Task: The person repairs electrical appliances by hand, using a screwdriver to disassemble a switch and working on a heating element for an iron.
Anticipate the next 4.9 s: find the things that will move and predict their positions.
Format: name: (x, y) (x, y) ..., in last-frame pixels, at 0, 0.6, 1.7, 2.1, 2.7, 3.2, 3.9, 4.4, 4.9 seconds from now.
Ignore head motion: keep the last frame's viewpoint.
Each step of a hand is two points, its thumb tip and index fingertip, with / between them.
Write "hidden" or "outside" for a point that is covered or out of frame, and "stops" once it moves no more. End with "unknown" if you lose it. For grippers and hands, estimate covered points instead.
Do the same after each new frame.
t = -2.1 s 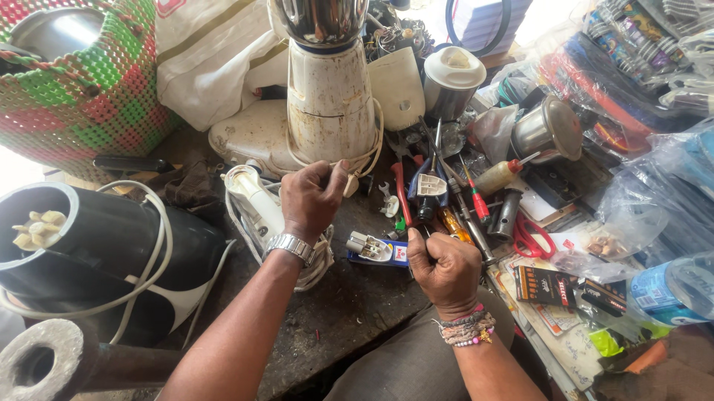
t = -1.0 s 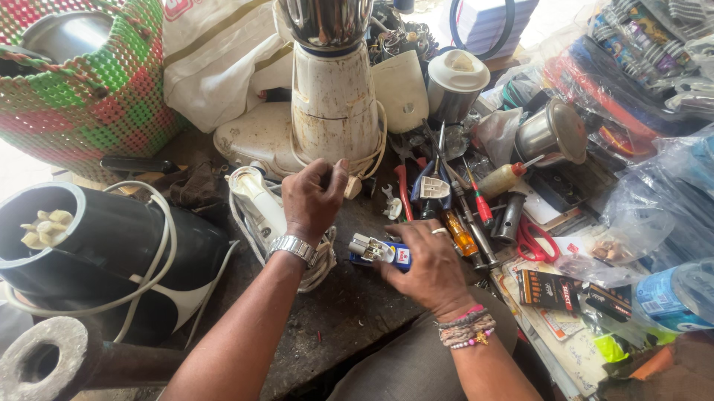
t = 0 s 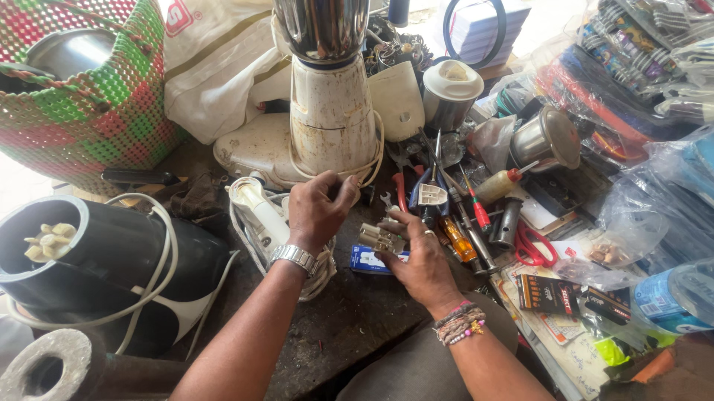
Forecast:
white open iron connector with metal contacts: (383, 237) (383, 237) (394, 229) (395, 229) (396, 229) (400, 227) (393, 250) (393, 244) (376, 253)
left hand: (353, 178)/(343, 191) (354, 180)/(343, 193) (380, 221)/(385, 200) (378, 216)/(379, 209) (379, 213)/(376, 218) (378, 216)/(379, 215) (381, 212)/(385, 197) (369, 189)/(363, 171) (366, 189)/(360, 173)
right hand: (377, 255)/(391, 212) (377, 254)/(393, 211) (388, 245)/(407, 212) (388, 244)/(407, 211) (387, 242)/(409, 213) (391, 238)/(412, 213) (395, 256)/(402, 223) (393, 254)/(402, 225) (375, 265)/(379, 233)

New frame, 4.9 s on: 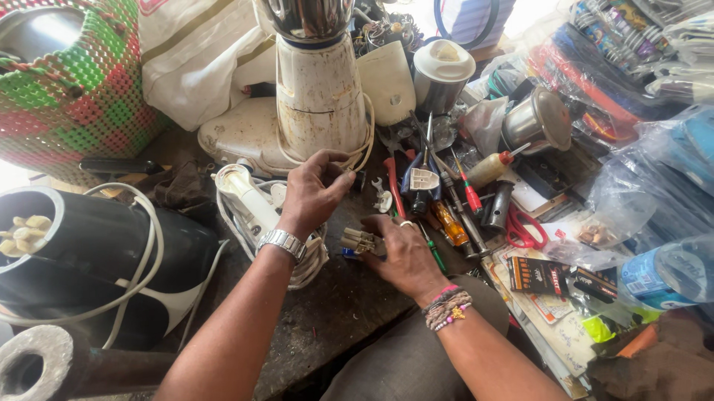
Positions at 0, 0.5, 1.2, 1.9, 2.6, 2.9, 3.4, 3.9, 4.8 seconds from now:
white open iron connector with metal contacts: (363, 242) (361, 241) (369, 248) (366, 243) (362, 238) (364, 244) (360, 227) (358, 200) (356, 197)
small blue cardboard box: (353, 254) (353, 254) (353, 254) (353, 254) (353, 254) (353, 254) (371, 251) (359, 246) (359, 246)
left hand: (351, 176)/(346, 160) (354, 176)/(348, 161) (146, 236)/(155, 205) (521, 205)/(498, 245) (348, 243)/(359, 214) (340, 255)/(360, 232) (346, 237)/(353, 215) (346, 212)/(346, 190) (347, 212)/(342, 191)
right hand: (363, 254)/(366, 221) (360, 254)/(361, 221) (406, 213)/(416, 198) (404, 216)/(415, 198) (398, 224)/(396, 217) (399, 227)/(397, 221) (393, 233)/(392, 227) (411, 249)/(415, 241) (407, 287)/(405, 261)

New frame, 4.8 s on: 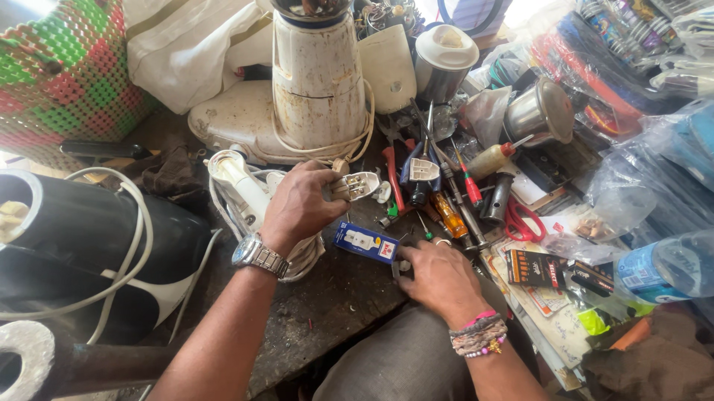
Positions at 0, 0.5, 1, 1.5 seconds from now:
right hand: (403, 279)/(401, 252) (403, 267)/(412, 250) (366, 240)/(365, 231) (371, 244)/(368, 238)

